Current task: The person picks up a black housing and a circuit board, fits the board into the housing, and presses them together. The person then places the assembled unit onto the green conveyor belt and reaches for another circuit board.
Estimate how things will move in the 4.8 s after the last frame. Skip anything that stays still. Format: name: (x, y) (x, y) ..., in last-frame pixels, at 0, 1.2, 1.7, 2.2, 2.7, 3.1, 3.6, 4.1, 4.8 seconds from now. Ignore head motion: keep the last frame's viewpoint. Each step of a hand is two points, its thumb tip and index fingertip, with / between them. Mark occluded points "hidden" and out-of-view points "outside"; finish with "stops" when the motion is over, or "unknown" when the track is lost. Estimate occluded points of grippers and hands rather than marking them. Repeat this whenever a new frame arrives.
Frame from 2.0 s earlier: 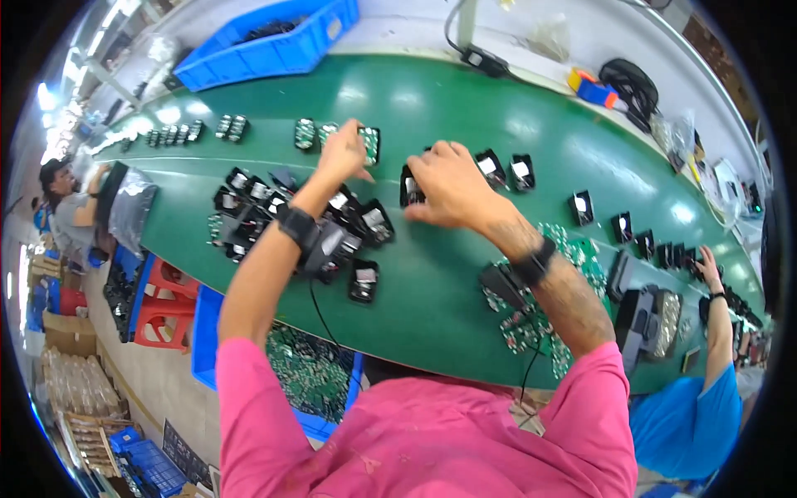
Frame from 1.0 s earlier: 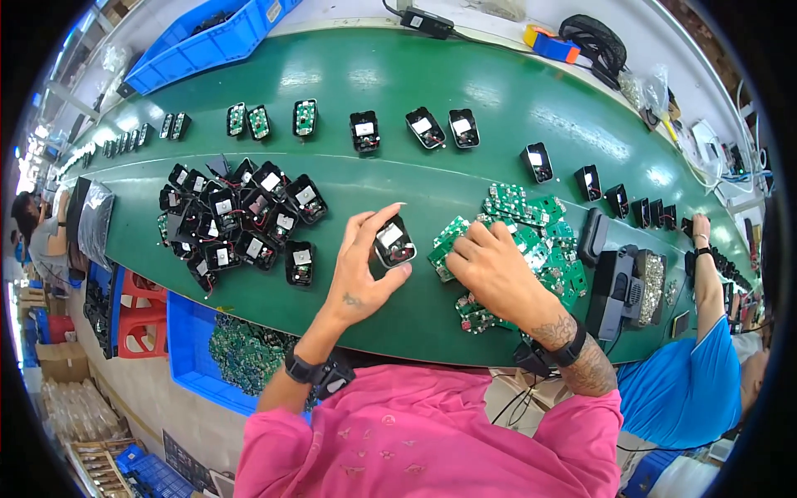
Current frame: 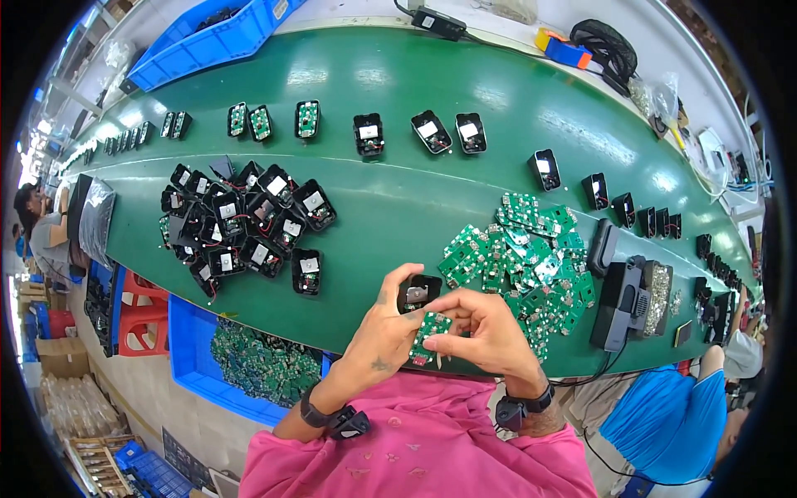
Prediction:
black plastic housing: (418, 296) (422, 294) (425, 293) (417, 286) (435, 275) (429, 284) (396, 276) (410, 283) (426, 294)
green circuit board: (431, 336) (429, 305) (423, 303) (425, 298) (437, 295) (434, 304) (405, 290) (418, 298) (427, 301)
left hand: (416, 324)/(442, 304) (418, 318)/(428, 280) (422, 306)/(420, 262) (413, 304)/(409, 265) (420, 300)/(424, 267) (416, 310)/(429, 276) (392, 291)/(385, 256) (407, 307)/(399, 258) (401, 298)/(413, 259)
right hand: (428, 344)/(429, 314) (441, 306)/(445, 297) (436, 307)/(439, 287) (416, 309)/(414, 300) (443, 313)/(448, 312) (435, 322)/(442, 323) (412, 300)/(426, 303) (423, 296)/(426, 294) (429, 306)/(436, 311)

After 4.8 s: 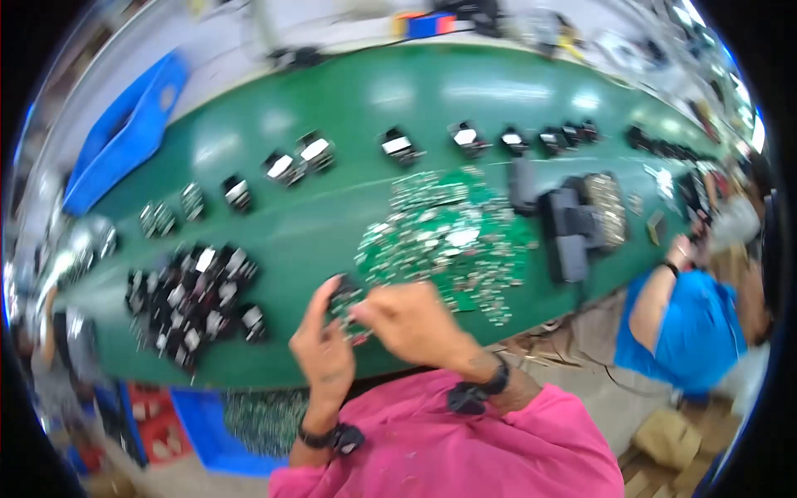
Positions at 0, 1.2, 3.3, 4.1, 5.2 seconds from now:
black plastic housing: (347, 306) (180, 234) (198, 193) stops
green circuit board: (350, 312) (181, 235) (198, 192) stops
black plastic housing: (237, 193) (224, 201) (345, 294) (369, 296) (365, 309)
left hand: (335, 318)/(328, 280) (171, 231)/(172, 216) (362, 314)/(374, 298) (382, 312)/(361, 268) (376, 316)/(359, 279)
right hand: (354, 316)/(367, 318) (245, 218)/(228, 178) (391, 291)/(394, 299) (386, 308)/(384, 293) (376, 311)/(373, 305)

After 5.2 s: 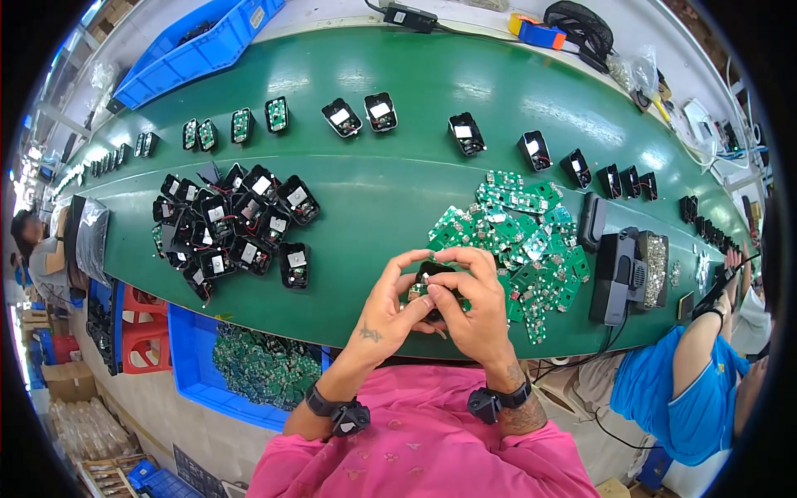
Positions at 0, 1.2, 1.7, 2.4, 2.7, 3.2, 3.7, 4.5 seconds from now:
black plastic housing: (435, 286) (416, 267) (420, 270) (414, 257) (419, 269) (437, 271) (404, 277) (403, 274)
green circuit board: (426, 290) (419, 288) (419, 292) (420, 272) (428, 281) (445, 286) (410, 282) (402, 274)
left hand: (433, 295)/(425, 253) (415, 297)/(408, 251) (417, 300)/(411, 254) (418, 290)/(403, 241) (421, 300)/(421, 247) (433, 283)/(444, 246) (397, 291)/(402, 246) (395, 272)/(393, 249)
right hand: (434, 290)/(434, 283) (434, 302)/(439, 303) (436, 306)/(443, 306) (437, 278)/(440, 276) (447, 283)/(451, 287) (459, 279)/(479, 302) (422, 274)/(437, 290) (412, 270)/(409, 238)

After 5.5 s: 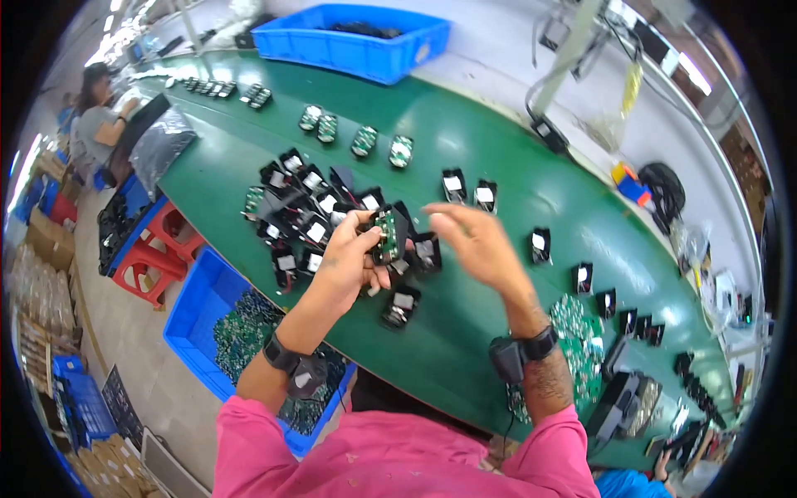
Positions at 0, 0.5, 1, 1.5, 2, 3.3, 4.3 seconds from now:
black plastic housing: (389, 234) (418, 172) (416, 157) stops
green circuit board: (386, 235) (417, 172) (416, 156) stops
black plastic housing: (455, 187) (459, 222) (491, 348) (454, 391) (472, 378) (499, 382) (504, 376)
green circuit board: hidden hidden hidden hidden (539, 385) (487, 384) (495, 389)
left hand: (376, 228)/(384, 219) (410, 168)/(412, 154) (471, 262)/(490, 209) (445, 413)/(471, 394) (476, 389)/(473, 395) (490, 393)/(499, 358) (481, 392)/(503, 349)
right hand: (435, 224)/(429, 204) (459, 247)/(461, 205) (461, 376)/(504, 329) (459, 409)/(473, 404) (530, 402)/(541, 397) (495, 392)/(498, 381) (499, 401)/(501, 402)

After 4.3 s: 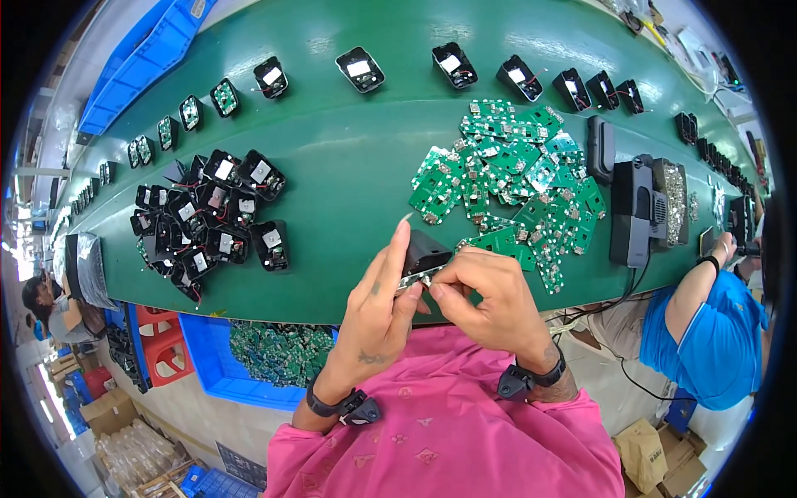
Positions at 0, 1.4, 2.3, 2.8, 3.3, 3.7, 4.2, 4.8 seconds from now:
black plastic housing: (422, 254) (426, 245) (396, 251) (390, 244) (315, 109) (294, 71) (256, 77) (256, 77)
green circuit board: (422, 276) (448, 248) (400, 260) (390, 247) (315, 109) (294, 71) (256, 76) (256, 76)
black plastic housing: (270, 77) (270, 77) (270, 77) (270, 77) (270, 77) (270, 77) (271, 138) (367, 251)
left hand: (411, 286)/(399, 220) (436, 270)/(427, 223) (390, 278)/(386, 222) (383, 242)/(384, 216) (360, 252)/(328, 221) (389, 259)/(380, 236) (359, 264)/(313, 217) (386, 269)/(374, 248)
right hand: (438, 289)/(441, 289) (459, 254)/(466, 254) (409, 256)/(435, 275) (400, 239)/(388, 204) (318, 102)/(312, 83) (295, 67)/(297, 49) (290, 159)/(251, 117) (468, 211)/(447, 193)

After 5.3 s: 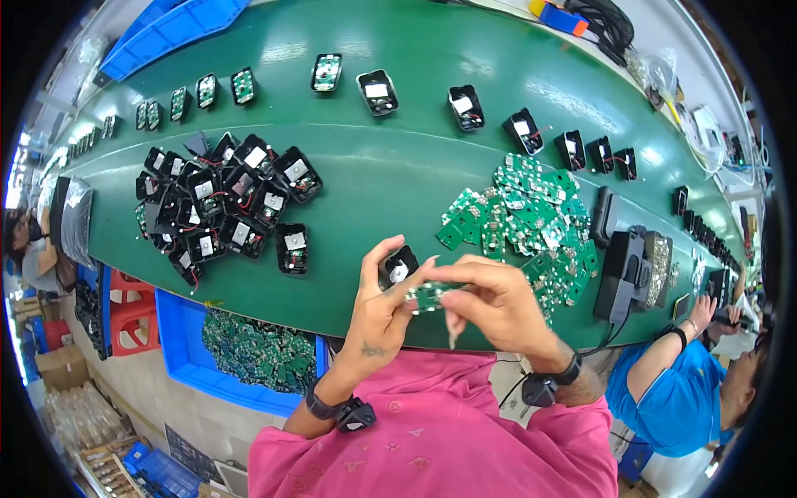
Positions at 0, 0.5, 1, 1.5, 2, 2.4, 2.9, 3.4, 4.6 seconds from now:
black plastic housing: (397, 270) (418, 270) (431, 274) (440, 275) (425, 259) (427, 266) (393, 251) (443, 278) (431, 277)
green circuit board: (431, 298) (428, 290) (428, 287) (437, 284) (433, 272) (426, 287) (384, 261) (444, 296) (436, 291)
left hand: (418, 293)/(430, 267) (433, 310)/(407, 230) (436, 297)/(434, 249) (444, 290)/(439, 248) (435, 283)/(431, 240) (430, 296)/(439, 260) (407, 268)/(399, 226) (440, 304)/(452, 266) (429, 307)/(438, 257)
right hand: (446, 301)/(433, 274) (436, 296)/(446, 267) (433, 291)/(435, 272) (440, 285)/(442, 273) (452, 279)/(456, 275) (446, 298)/(454, 296) (407, 284)/(415, 279) (458, 305)/(464, 309) (451, 291)/(454, 296)

